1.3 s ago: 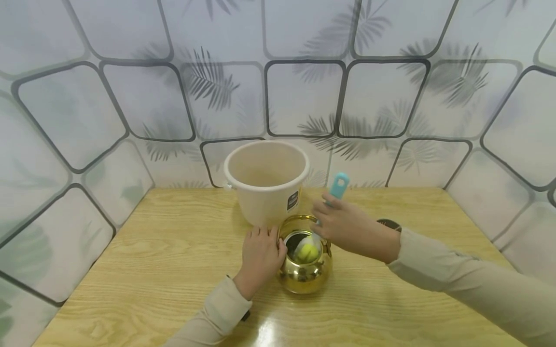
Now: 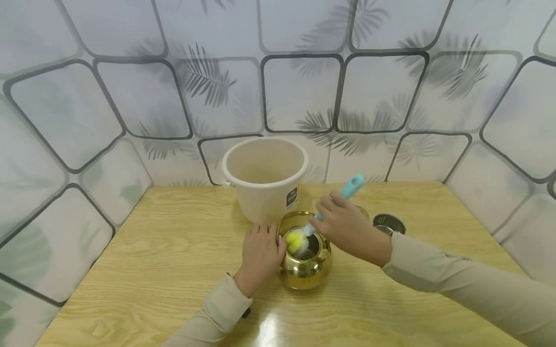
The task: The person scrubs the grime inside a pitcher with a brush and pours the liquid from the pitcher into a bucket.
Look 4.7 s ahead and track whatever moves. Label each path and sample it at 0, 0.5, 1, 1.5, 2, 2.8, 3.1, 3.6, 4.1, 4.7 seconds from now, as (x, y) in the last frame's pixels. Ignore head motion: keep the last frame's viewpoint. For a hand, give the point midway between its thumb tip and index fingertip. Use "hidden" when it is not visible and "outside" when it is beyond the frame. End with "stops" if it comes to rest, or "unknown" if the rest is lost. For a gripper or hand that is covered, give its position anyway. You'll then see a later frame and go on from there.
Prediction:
blue-handled yellow sponge brush: (325, 215) (320, 217) (315, 211) (320, 211) (319, 213) (310, 216) (310, 212) (314, 210) (313, 214) (320, 207)
right hand: (318, 219) (319, 219) (314, 216) (315, 229) (309, 226) (314, 216) (312, 221) (306, 225) (313, 215) (319, 226)

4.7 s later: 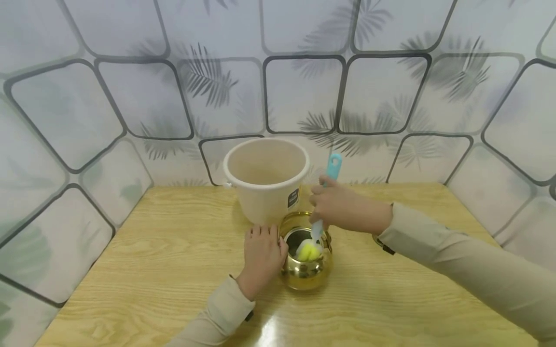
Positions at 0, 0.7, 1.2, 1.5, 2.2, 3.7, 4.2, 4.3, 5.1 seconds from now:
blue-handled yellow sponge brush: (322, 208) (325, 214) (318, 217) (309, 215) (320, 209) (325, 208) (338, 211) (342, 214) (347, 216)
right hand: (321, 227) (314, 225) (315, 219) (313, 212) (314, 230) (325, 214) (332, 227) (335, 229) (339, 224)

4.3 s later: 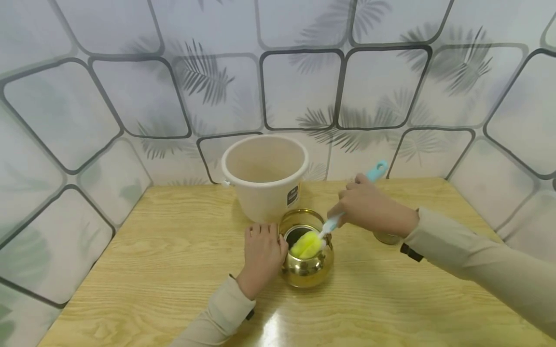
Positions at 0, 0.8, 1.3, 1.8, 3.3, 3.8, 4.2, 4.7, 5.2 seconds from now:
blue-handled yellow sponge brush: (341, 211) (346, 214) (360, 211) (381, 215) (392, 236) (441, 225) (458, 224) (467, 231) (464, 241)
right hand: (335, 226) (338, 222) (350, 216) (369, 216) (387, 237) (431, 223) (448, 220) (452, 227) (451, 240)

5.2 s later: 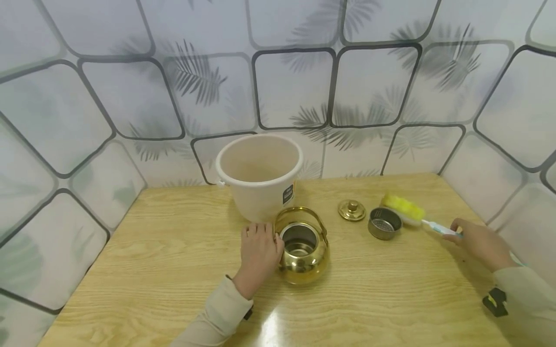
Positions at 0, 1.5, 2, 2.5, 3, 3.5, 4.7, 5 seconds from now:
gold metal pitcher: (302, 252) (302, 251) (301, 252) (301, 252) (301, 252) (302, 251) (298, 218) (292, 192)
left hand: (273, 234) (275, 234) (278, 241) (282, 251) (285, 251) (287, 249) (281, 219) (268, 202)
right hand: (443, 235) (386, 227) (330, 244) (319, 248) (312, 249) (311, 250) (313, 220) (309, 194)

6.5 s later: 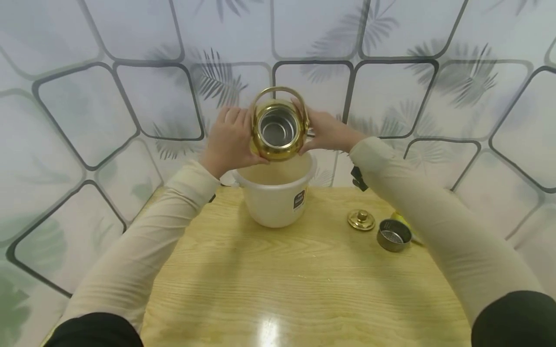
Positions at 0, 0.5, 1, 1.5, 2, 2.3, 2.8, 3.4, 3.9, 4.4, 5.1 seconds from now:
left hand: (261, 136) (264, 142) (265, 139) (265, 134) (265, 131) (262, 130) (263, 130) (262, 130) (260, 126) (257, 125) (255, 123)
right hand: (295, 127) (293, 137) (294, 137) (293, 138) (292, 137) (292, 138) (292, 138) (292, 137) (293, 133) (298, 128) (297, 127)

